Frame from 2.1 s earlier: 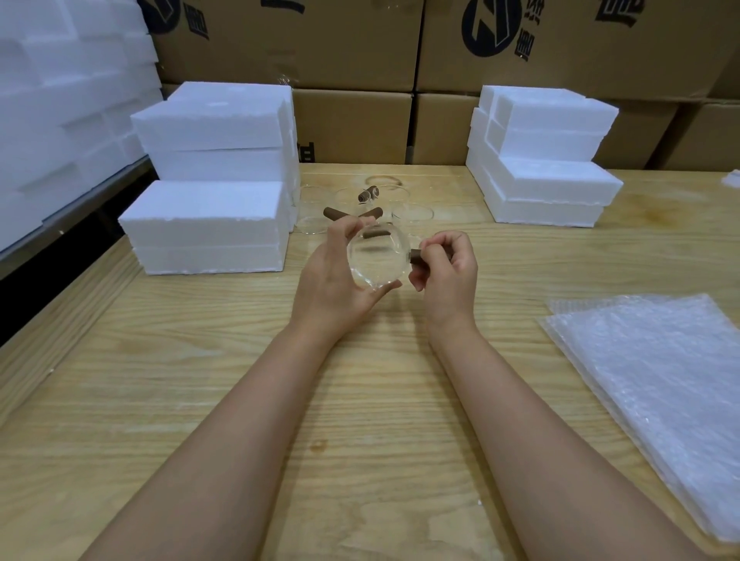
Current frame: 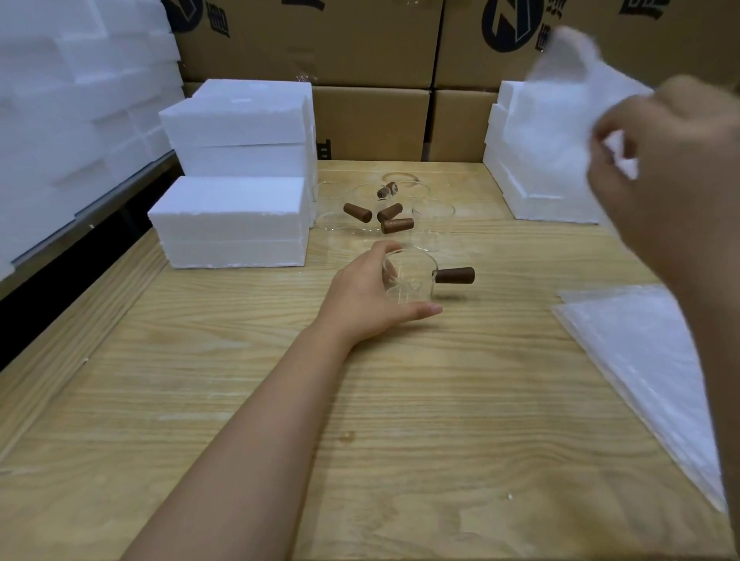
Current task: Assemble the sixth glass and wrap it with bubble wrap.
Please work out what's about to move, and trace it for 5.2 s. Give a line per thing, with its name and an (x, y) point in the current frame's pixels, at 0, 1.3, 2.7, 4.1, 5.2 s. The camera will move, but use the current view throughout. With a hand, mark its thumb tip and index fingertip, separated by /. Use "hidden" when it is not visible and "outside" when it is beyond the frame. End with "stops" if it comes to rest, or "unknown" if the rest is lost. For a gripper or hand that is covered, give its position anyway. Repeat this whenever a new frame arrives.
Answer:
glass cup with wooden handle: (410, 281) (410, 287) (430, 282) (466, 259) (402, 240)
bubble wrap bag: (567, 127) (440, 218) (433, 220) (480, 257) (435, 246)
left hand: (441, 307)/(405, 244) (365, 227)/(398, 235) (370, 237)/(392, 188) (390, 191)/(391, 190) (435, 232)/(403, 214)
right hand: (621, 134)/(618, 140) (511, 187)/(513, 178) (508, 253)/(484, 244) (506, 223)/(507, 222) (449, 278)/(431, 272)

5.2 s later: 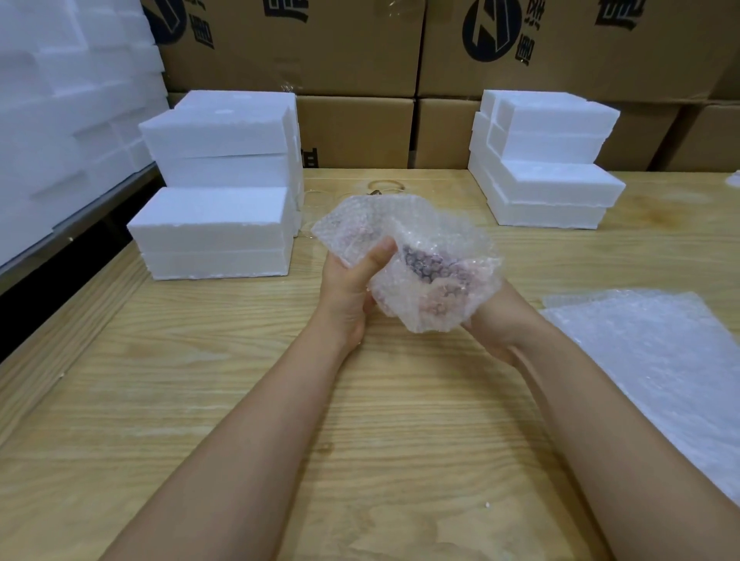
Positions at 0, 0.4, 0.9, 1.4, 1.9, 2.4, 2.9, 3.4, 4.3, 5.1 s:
glass cup with wooden handle: (382, 249) (371, 238) (392, 245) (406, 269) (411, 285) (411, 291) (411, 295) (406, 285) (395, 267) (349, 270)
bubble wrap bag: (407, 257) (419, 223) (432, 222) (447, 229) (414, 260) (417, 284) (414, 295) (408, 285) (403, 266) (354, 268)
left hand: (411, 241)/(384, 223) (395, 226)/(384, 215) (409, 258)/(398, 229) (398, 252)/(399, 245) (412, 280)/(413, 248) (400, 280)/(420, 252) (405, 295)/(423, 265) (384, 285)/(411, 245) (408, 267)/(391, 254) (339, 248)/(337, 238)
right hand: (429, 285)/(412, 280) (577, 204)/(513, 230) (451, 230)/(452, 232) (458, 227)/(465, 224) (408, 268)/(434, 244) (405, 277)/(395, 260) (411, 282)/(402, 260) (406, 286)/(415, 255) (447, 258)/(448, 251) (381, 261)/(380, 257)

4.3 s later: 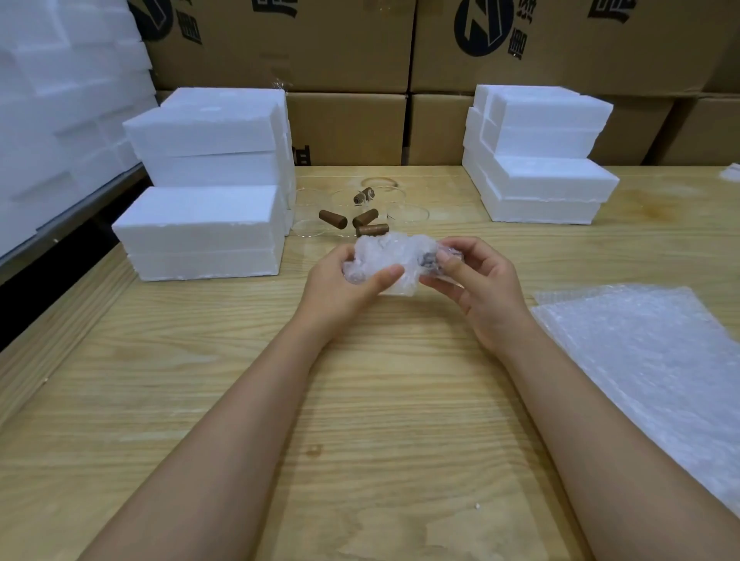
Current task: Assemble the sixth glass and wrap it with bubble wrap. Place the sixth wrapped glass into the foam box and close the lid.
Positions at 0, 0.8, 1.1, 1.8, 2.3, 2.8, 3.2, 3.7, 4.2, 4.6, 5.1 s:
glass cup with wooden handle: (385, 265) (339, 268) (336, 265) (336, 265) (336, 265) (336, 265) (336, 265) (336, 265) (336, 265) (337, 262) (351, 229)
bubble wrap bag: (393, 264) (344, 267) (342, 263) (342, 263) (342, 263) (342, 263) (342, 263) (342, 263) (342, 263) (341, 260) (356, 229)
white foam box base: (548, 177) (548, 177) (548, 177) (548, 177) (534, 183) (502, 218) (518, 214) (406, 327) (401, 334) stops
white foam box lid: (541, 209) (541, 209) (541, 209) (541, 209) (531, 213) (505, 257) stops
left hand: (399, 265)/(382, 252) (329, 247)/(327, 236) (337, 225)/(321, 202) (520, 223)/(490, 186) (509, 230)/(489, 193) (456, 268)/(430, 214) (458, 234)/(448, 212) (315, 298)/(291, 318) (287, 270)/(284, 276) (296, 257)/(320, 276) (316, 259)/(311, 219)
right hand: (438, 256)/(438, 249) (372, 260)/(370, 255) (408, 241)/(409, 232) (622, 176)/(640, 201) (612, 189)/(608, 205) (587, 220)/(607, 234) (620, 206)/(607, 236) (478, 277)/(504, 309) (466, 243)/(472, 266) (377, 258)/(386, 273) (408, 238)/(410, 225)

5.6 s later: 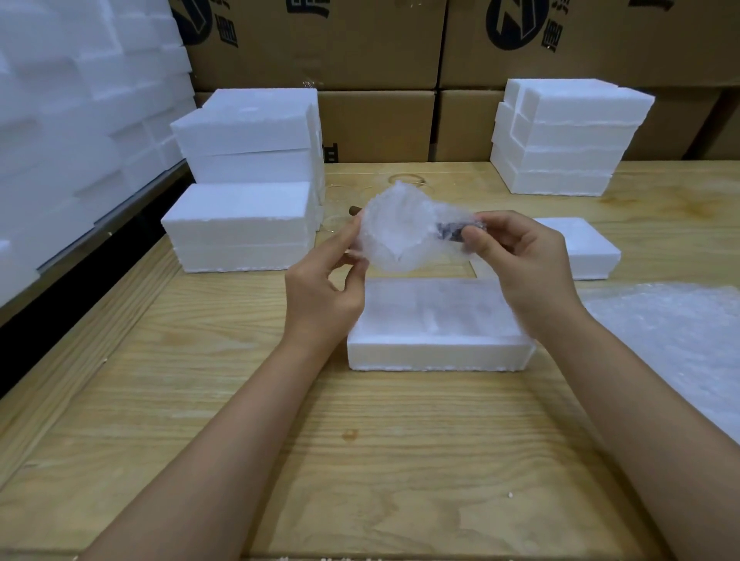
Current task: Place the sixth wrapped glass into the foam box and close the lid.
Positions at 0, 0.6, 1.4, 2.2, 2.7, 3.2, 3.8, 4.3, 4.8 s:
glass cup with wooden handle: (400, 228) (401, 258) (408, 284) (412, 287) (417, 290) (415, 292) (415, 292) hidden hidden
bubble wrap bag: (406, 228) (406, 256) (413, 281) (418, 285) (421, 287) (421, 290) (421, 290) hidden hidden
white foam box base: (438, 326) (438, 326) (438, 326) (445, 323) (452, 322) (456, 327) stops
white foam box lid: (577, 246) (577, 246) (577, 246) (577, 246) (577, 246) (541, 235) (452, 196) (478, 283) (468, 280)
left hand: (360, 264)/(354, 211) (358, 231)/(371, 239) (373, 281)/(382, 247) (387, 295)/(392, 276) (401, 297)/(402, 248) (385, 285)/(388, 239) (340, 234)/(356, 229) (366, 294)/(367, 228) (368, 277)/(374, 239)
right hand: (463, 229)/(465, 221) (476, 207)/(484, 272) (457, 267)/(455, 280) (457, 289)/(467, 297) (456, 290)/(458, 286) (526, 252)/(506, 244) (493, 255)/(483, 221) (525, 252)/(510, 221) (512, 237)/(497, 230)

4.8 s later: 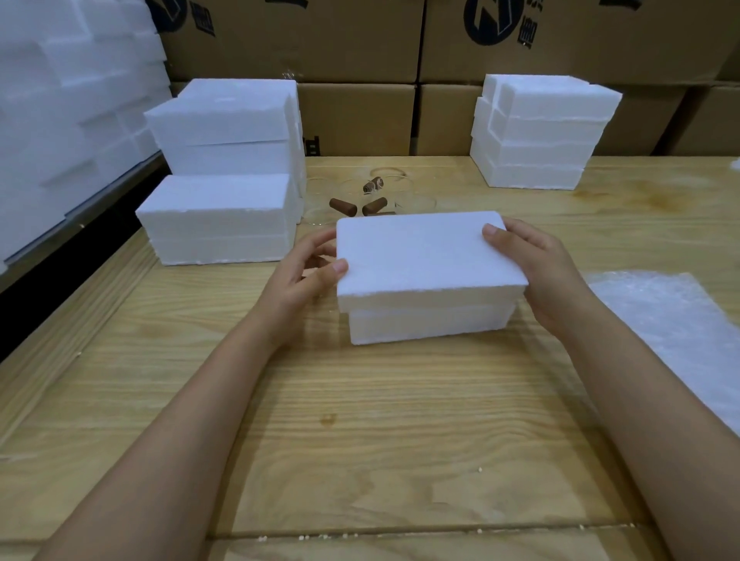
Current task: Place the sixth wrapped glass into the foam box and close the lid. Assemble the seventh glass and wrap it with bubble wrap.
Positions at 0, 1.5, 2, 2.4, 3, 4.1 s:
white foam box base: (430, 318) (430, 318) (430, 315) (419, 291) (275, 191) (207, 186)
white foam box lid: (428, 258) (432, 267) (431, 263) (424, 243) (269, 132) (197, 137)
left hand: (345, 265)/(352, 229) (366, 304)/(362, 248) (365, 342)/(362, 238) (352, 303)/(353, 222) (214, 212)/(188, 120) (160, 205)/(90, 157)
right hand: (484, 227)/(470, 220) (520, 214)/(488, 241) (478, 336)/(481, 238) (485, 290)/(474, 225) (326, 200)/(352, 110) (299, 177)/(339, 116)

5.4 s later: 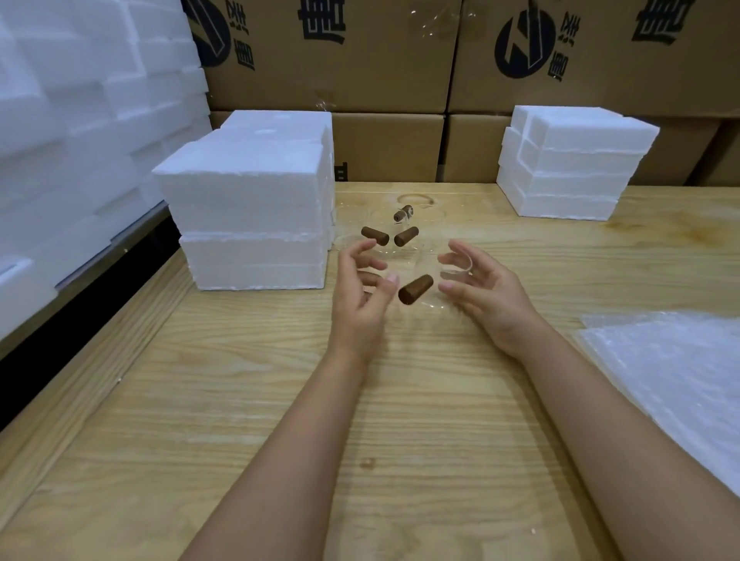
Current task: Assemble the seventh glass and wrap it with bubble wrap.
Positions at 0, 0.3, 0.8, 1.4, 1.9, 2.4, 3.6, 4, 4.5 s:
glass cup with wooden handle: (446, 280) (435, 291) (402, 266) (405, 282) (416, 291) (406, 287) (419, 297) (397, 280) (412, 276)
left hand: (395, 274)/(379, 242) (427, 302)/(427, 265) (416, 276)/(384, 245) (440, 314)/(410, 262) (439, 318)/(425, 255) (419, 310)/(412, 255) (418, 323)/(424, 269) (433, 315)/(402, 258) (439, 321)/(377, 213)
right hand: (440, 286)/(445, 242) (444, 311)/(440, 271) (426, 274)/(438, 290) (454, 267)/(452, 280) (427, 259)/(437, 282) (375, 305)/(423, 278) (382, 294)/(436, 282) (436, 285)/(440, 269) (462, 252)/(459, 271)

